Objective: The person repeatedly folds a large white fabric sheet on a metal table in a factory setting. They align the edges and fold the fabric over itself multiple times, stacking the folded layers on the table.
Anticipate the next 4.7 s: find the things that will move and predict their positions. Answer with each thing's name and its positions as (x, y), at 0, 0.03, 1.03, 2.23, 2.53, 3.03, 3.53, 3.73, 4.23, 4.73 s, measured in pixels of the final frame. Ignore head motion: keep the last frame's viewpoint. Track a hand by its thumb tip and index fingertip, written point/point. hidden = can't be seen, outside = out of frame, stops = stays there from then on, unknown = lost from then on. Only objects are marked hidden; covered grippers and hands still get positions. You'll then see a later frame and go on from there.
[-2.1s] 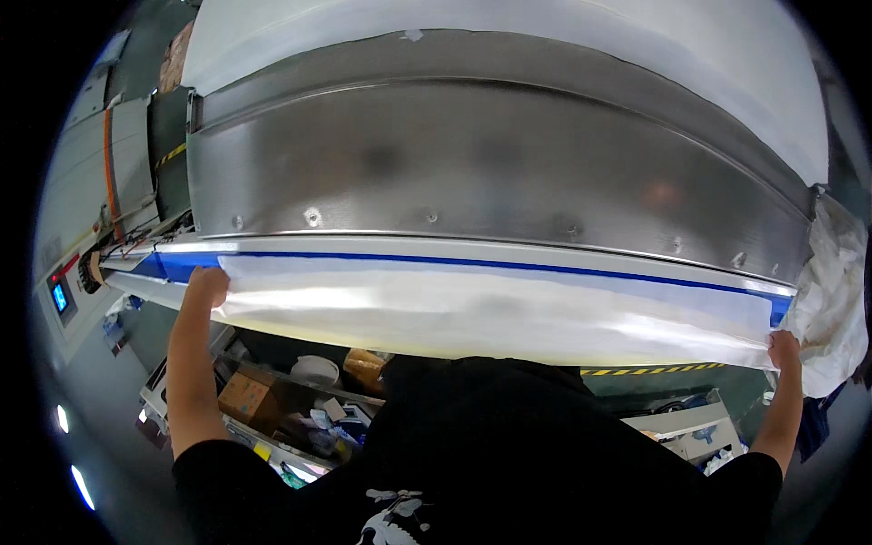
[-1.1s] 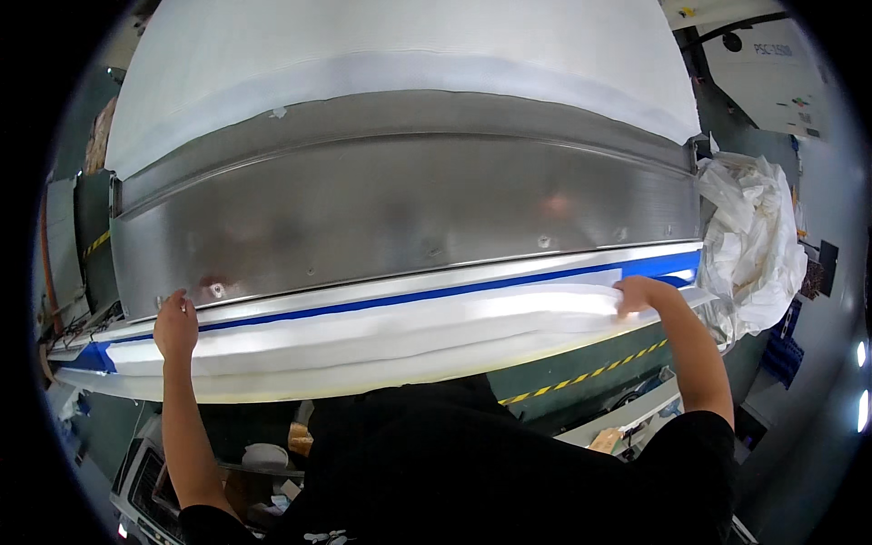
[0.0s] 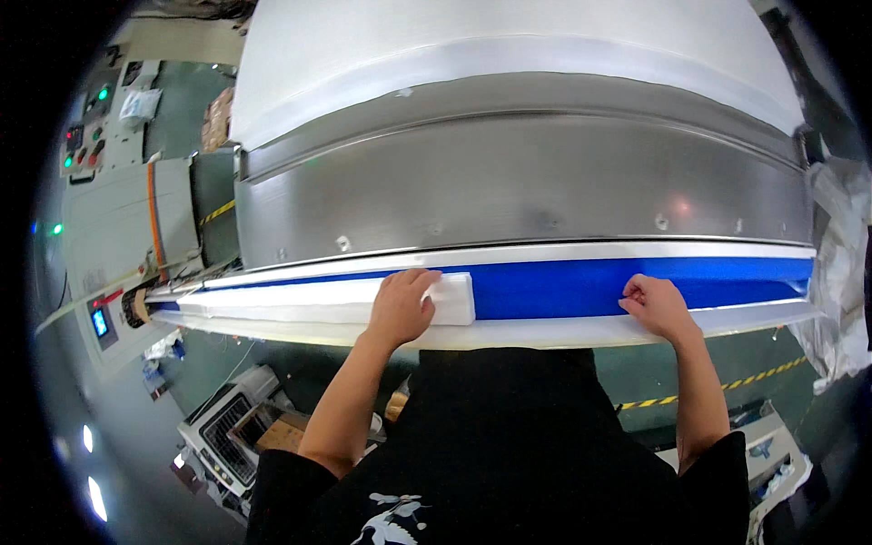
long stack of folded white sheets: (320, 300) (315, 302) (200, 308) hidden hidden hidden hidden hidden hidden hidden
long stack of folded white sheets: hidden hidden hidden (281, 114) (281, 114) (282, 112) (283, 118) (307, 111) (454, 77) (569, 71)
left hand: (428, 298)/(436, 277) (423, 298)/(431, 277) (393, 267)/(399, 252) (305, 171)/(291, 159) (270, 152)/(253, 140) (258, 141)/(247, 124) (261, 150)/(252, 141) (260, 157)/(255, 145) (258, 155)/(261, 142) (240, 153)/(245, 157)
right hand: (626, 304)/(631, 297) (625, 304)/(630, 297) (537, 249)/(547, 242) (259, 108)/(266, 105) (259, 107)/(267, 102) (260, 106)/(267, 102) (257, 108)/(265, 103) (272, 117)/(283, 113) (637, 49)/(654, 77) (780, 121)/(786, 130)

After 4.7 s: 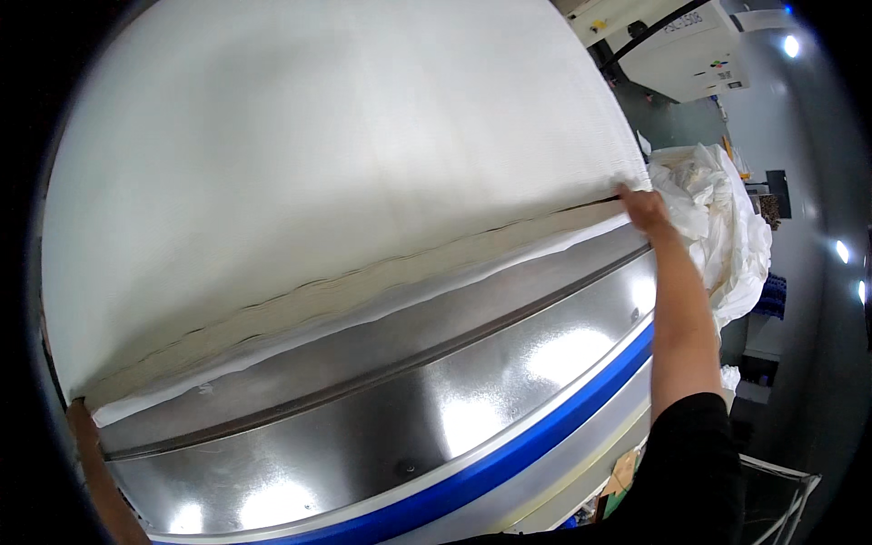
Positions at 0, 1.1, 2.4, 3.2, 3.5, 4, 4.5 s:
long stack of folded white sheets: (375, 289) outside (408, 491) outside outside hidden hidden
left hand: (79, 396)/(84, 395) outside/(149, 543) (237, 520)/(228, 509) (341, 526)/(334, 515) (328, 537)/(322, 520) outside/(238, 535) (195, 543)/(195, 540)
right hand: (619, 194)/(623, 196) (693, 293)/(684, 279) (608, 396)/(598, 375) (522, 445)/(522, 432) (510, 457)/(510, 445) (508, 455)/(507, 441) (515, 458)/(512, 445)

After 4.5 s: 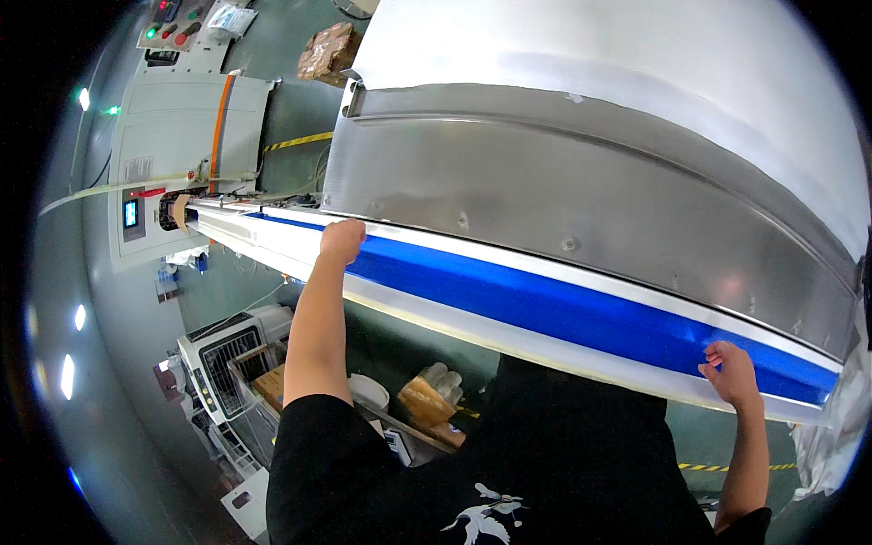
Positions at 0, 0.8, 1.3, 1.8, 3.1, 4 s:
long stack of folded white sheets: (266, 238) (201, 209) hidden hidden hidden hidden
long stack of folded white sheets: hidden hidden (536, 63) (536, 63) (476, 75) (715, 136)
left hand: (354, 239)/(356, 239) (478, 251)/(477, 233) (440, 127)/(428, 112) (447, 128)/(434, 112) (379, 104)/(375, 89) (334, 99)/(334, 100)
right hand: (706, 370)/(712, 355) (659, 285)/(664, 275) (470, 82)/(476, 80) (396, 49)/(402, 50) (416, 66)/(427, 67) (842, 224)/(844, 239)

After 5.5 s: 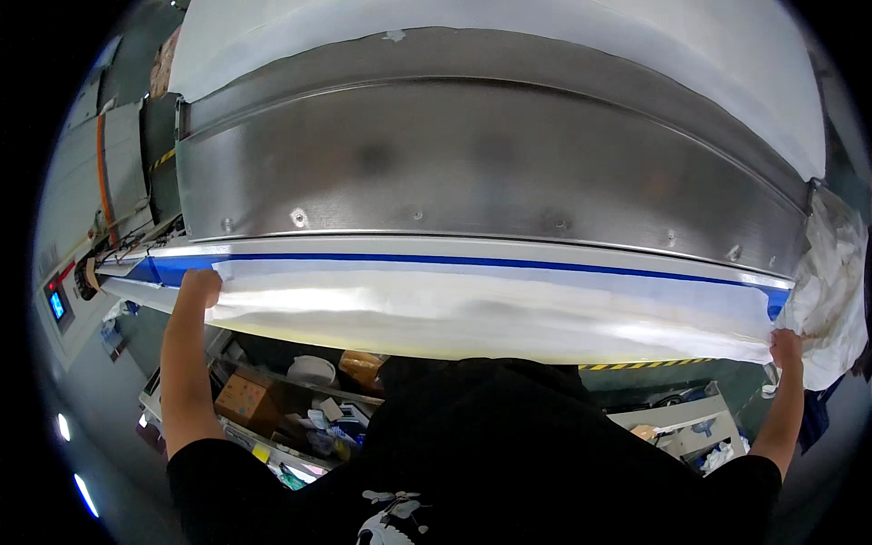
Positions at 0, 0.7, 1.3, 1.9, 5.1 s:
long stack of folded white sheets: (484, 307) (488, 295) (463, 285) (336, 295) hidden
left hand: (208, 294)/(212, 291) (216, 237)/(214, 224) (404, 232)/(409, 219) (458, 287)/(463, 261) unknown
right hand: (776, 343)/(776, 342) (754, 338)/(756, 336) (677, 325)/(674, 303) (630, 311)/(635, 301) (159, 363)/(159, 360)

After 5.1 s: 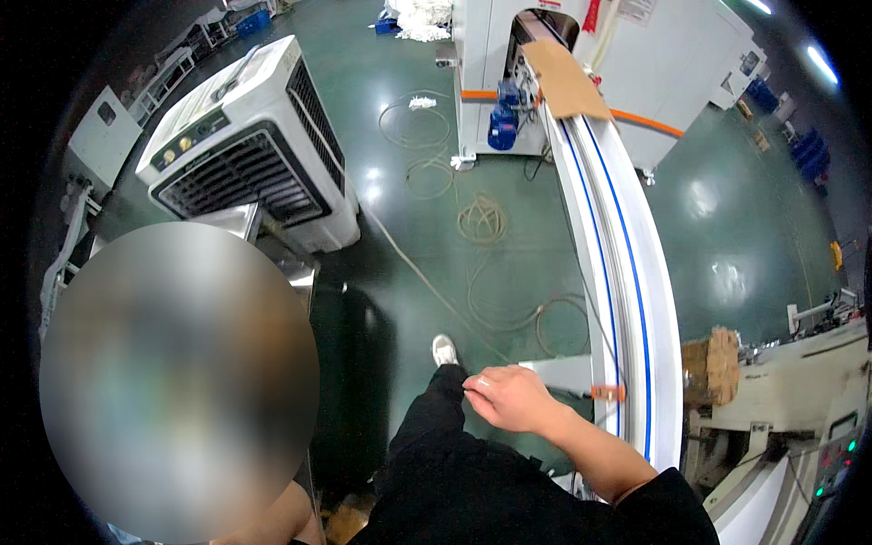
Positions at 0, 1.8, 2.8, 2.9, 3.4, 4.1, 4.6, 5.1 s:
right hand: (472, 396)/(473, 388) (427, 76)/(432, 81) (353, 76)/(357, 82) (347, 85)/(352, 92) (341, 115)/(343, 122) (401, 120)/(403, 126) (379, 187)/(377, 192) (356, 267)/(353, 267)

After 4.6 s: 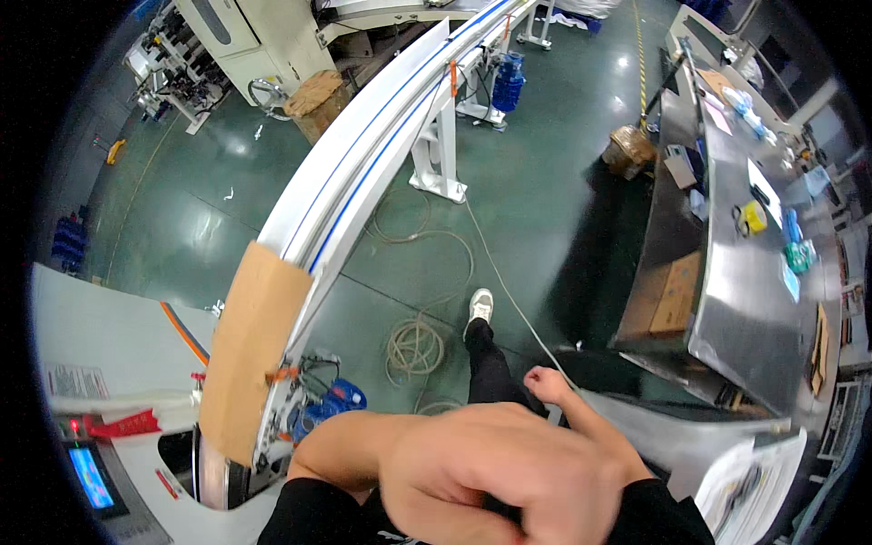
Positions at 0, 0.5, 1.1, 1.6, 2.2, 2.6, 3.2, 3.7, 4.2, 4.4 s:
left hand: outside outside outside outside outside outside (465, 3)/(455, 3) (461, 1)/outside (432, 5)/outside (433, 5)/(426, 1)
right hand: (527, 380)/(529, 380) (584, 286)/(585, 293) (610, 205)/(610, 213) (635, 142)/(636, 148) (586, 12)/(586, 14) outside outside/(423, 0) stops

